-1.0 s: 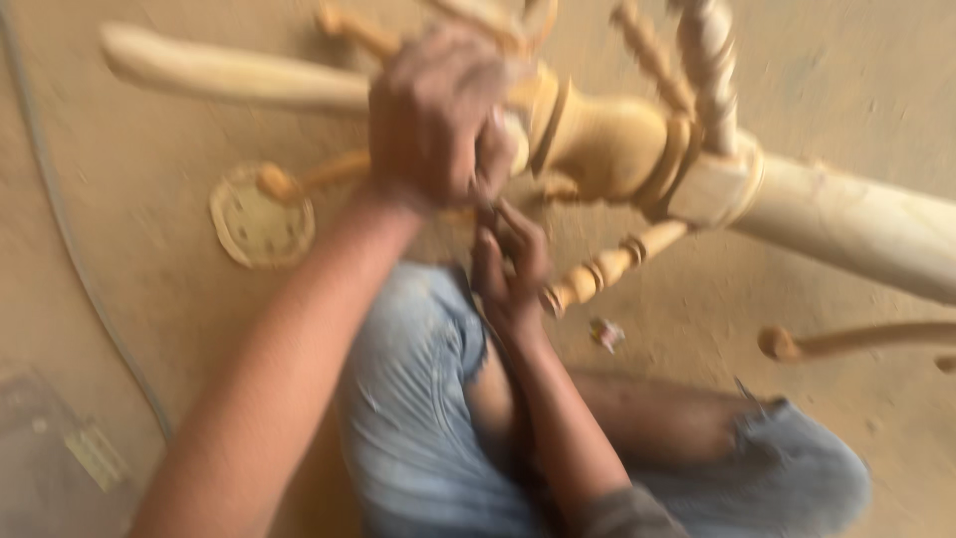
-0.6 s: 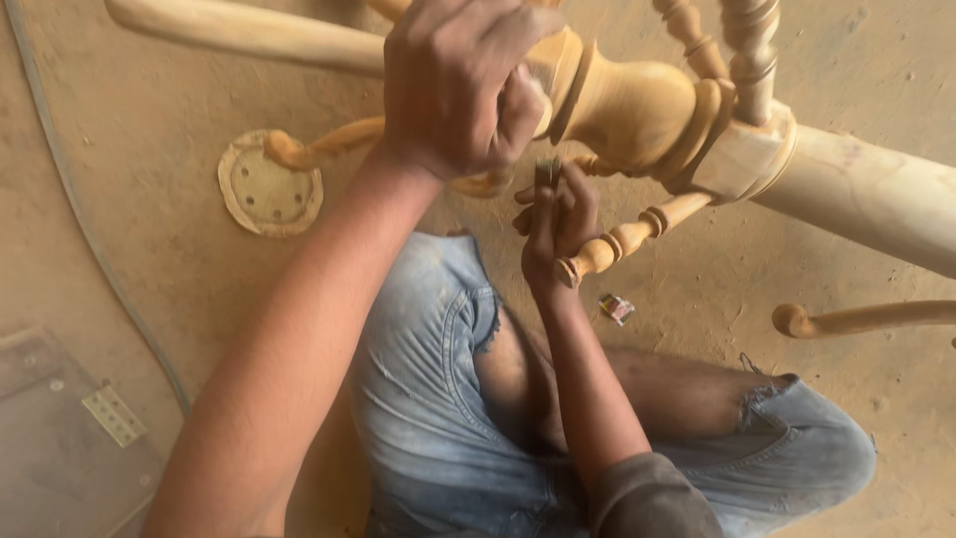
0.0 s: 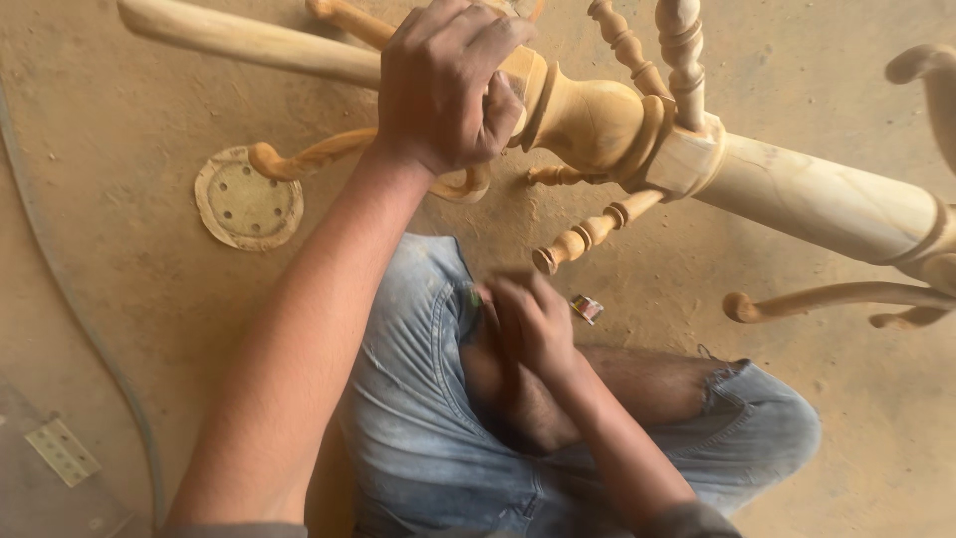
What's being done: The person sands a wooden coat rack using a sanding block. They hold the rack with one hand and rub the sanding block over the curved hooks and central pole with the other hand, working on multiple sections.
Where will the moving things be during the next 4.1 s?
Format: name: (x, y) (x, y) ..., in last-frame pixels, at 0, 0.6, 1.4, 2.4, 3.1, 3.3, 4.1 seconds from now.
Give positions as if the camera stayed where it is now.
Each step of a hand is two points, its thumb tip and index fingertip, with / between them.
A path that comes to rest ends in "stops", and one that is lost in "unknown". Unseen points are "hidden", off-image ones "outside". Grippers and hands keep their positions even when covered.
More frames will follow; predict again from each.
wooden coat rack: (807, 199) (849, 234) (826, 224) (814, 226) (849, 206) (844, 228) (876, 176)
small dark sanding block: (484, 299) (678, 311) (650, 274) outside outside outside outside
left hand: (486, 78)/(516, 35) (549, 109)/(524, 32) (503, 129)/(523, 65) (517, 175)/(465, 126) (386, 95)/(332, 38) (374, 129)/(305, 85) (404, 47)/(393, 27)
right hand: (487, 297)/(496, 284) (662, 321)/(675, 308) (650, 291)/(661, 273) outside outside outside outside

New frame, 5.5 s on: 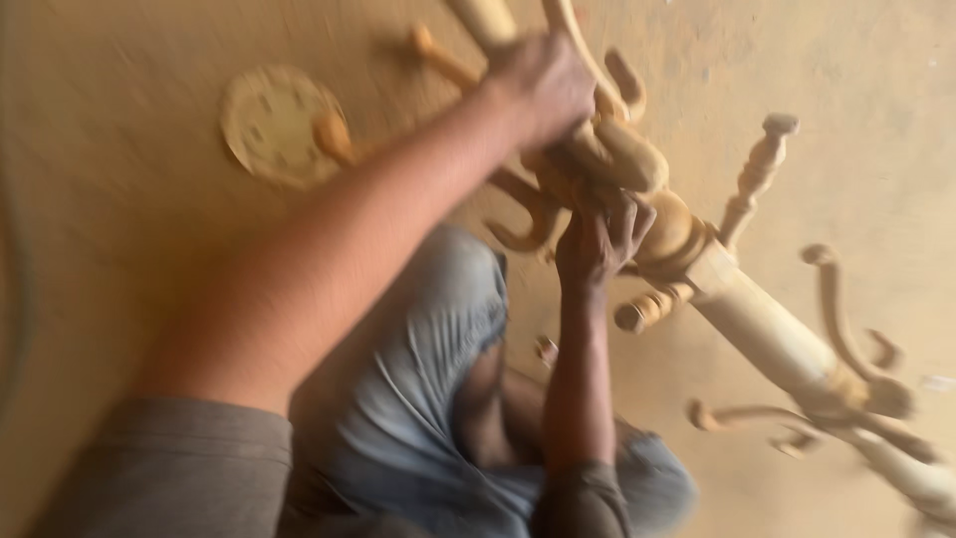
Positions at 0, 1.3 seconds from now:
left hand: (553, 102)/(546, 104) (560, 87)/(554, 75)
right hand: (594, 191)/(589, 183) (612, 182)/(605, 169)

